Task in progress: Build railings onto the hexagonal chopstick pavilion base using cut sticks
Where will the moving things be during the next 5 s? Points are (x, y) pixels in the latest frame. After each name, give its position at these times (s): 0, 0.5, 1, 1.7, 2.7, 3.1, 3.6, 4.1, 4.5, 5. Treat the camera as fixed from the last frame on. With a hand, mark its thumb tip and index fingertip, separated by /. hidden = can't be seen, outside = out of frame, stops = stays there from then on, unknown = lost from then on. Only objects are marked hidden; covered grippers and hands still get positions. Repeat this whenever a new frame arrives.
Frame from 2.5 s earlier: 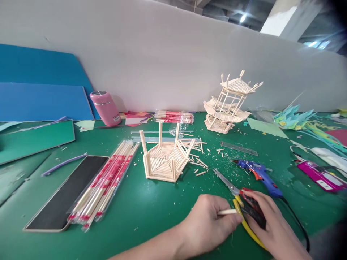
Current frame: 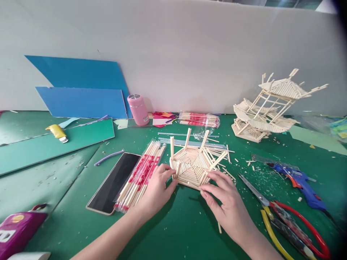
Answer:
hexagonal chopstick pavilion base: (192, 165) (198, 175) (200, 173) (199, 171) (206, 169) (206, 169) (205, 169) stops
short cut wooden stick: (206, 181) (212, 171) (217, 154) (195, 167) (296, 127) (253, 143) (208, 160) stops
left hand: (177, 179)/(180, 177) (185, 179)/(185, 188) (189, 165)/(187, 181) (197, 161)/(196, 175) (196, 157)/(197, 170) (196, 155)/(197, 167) (197, 155)/(197, 168) (196, 154)/(197, 168) (195, 154)/(196, 168) (201, 157)/(196, 168)
right hand: (206, 193)/(200, 190) (221, 182)/(213, 177) (221, 159)/(213, 157) (208, 167)/(204, 171) (287, 145)/(279, 140) unknown

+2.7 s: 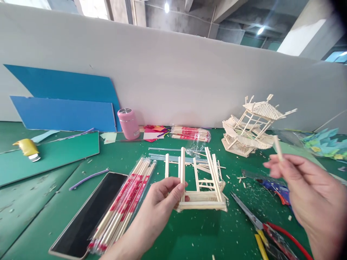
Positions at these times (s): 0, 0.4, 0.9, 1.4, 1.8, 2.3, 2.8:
short cut wooden stick: (279, 151) (243, 166) (200, 184) (198, 183) (198, 184) (198, 185) (201, 184)

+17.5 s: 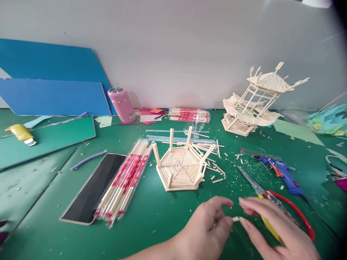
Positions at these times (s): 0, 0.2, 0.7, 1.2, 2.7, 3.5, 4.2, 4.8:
hexagonal chopstick pavilion base: (181, 166) (181, 166) (181, 166) (181, 166) (191, 171) (192, 183) (192, 187) (192, 187)
short cut wooden stick: (232, 220) (212, 222) (196, 223) (207, 222) (207, 156) (199, 168) (193, 176) (193, 176)
left hand: (233, 219)/(233, 209) (221, 221)/(218, 229) (209, 218)/(200, 230) (216, 222)/(214, 243) (176, 155)/(176, 175) (178, 169)/(179, 187) (181, 173)/(182, 190) (188, 173)/(180, 190)
right hand: (246, 221)/(241, 206) (235, 218)/(227, 205) (207, 217)/(213, 227) (225, 219)/(220, 205) (210, 157)/(202, 158) (213, 174)/(203, 172) (212, 176)/(199, 183) (209, 175)/(194, 176)

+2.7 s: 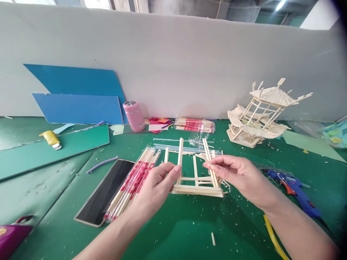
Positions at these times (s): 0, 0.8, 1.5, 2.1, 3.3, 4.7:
hexagonal chopstick pavilion base: (196, 181) (195, 192) (196, 196) stops
short cut wooden stick: (210, 167) (202, 178) (197, 186) (196, 185) (197, 186) (202, 186)
left hand: (182, 165)/(181, 183) (183, 178)/(183, 195) (186, 181)/(186, 199) (192, 182)/(184, 198) (184, 176)/(180, 199) (192, 182)/(183, 200)
right hand: (213, 168)/(206, 169) (215, 185)/(205, 182) (215, 187)/(202, 192) (212, 185)/(197, 186) (216, 182)/(217, 191) (218, 182)/(219, 192)

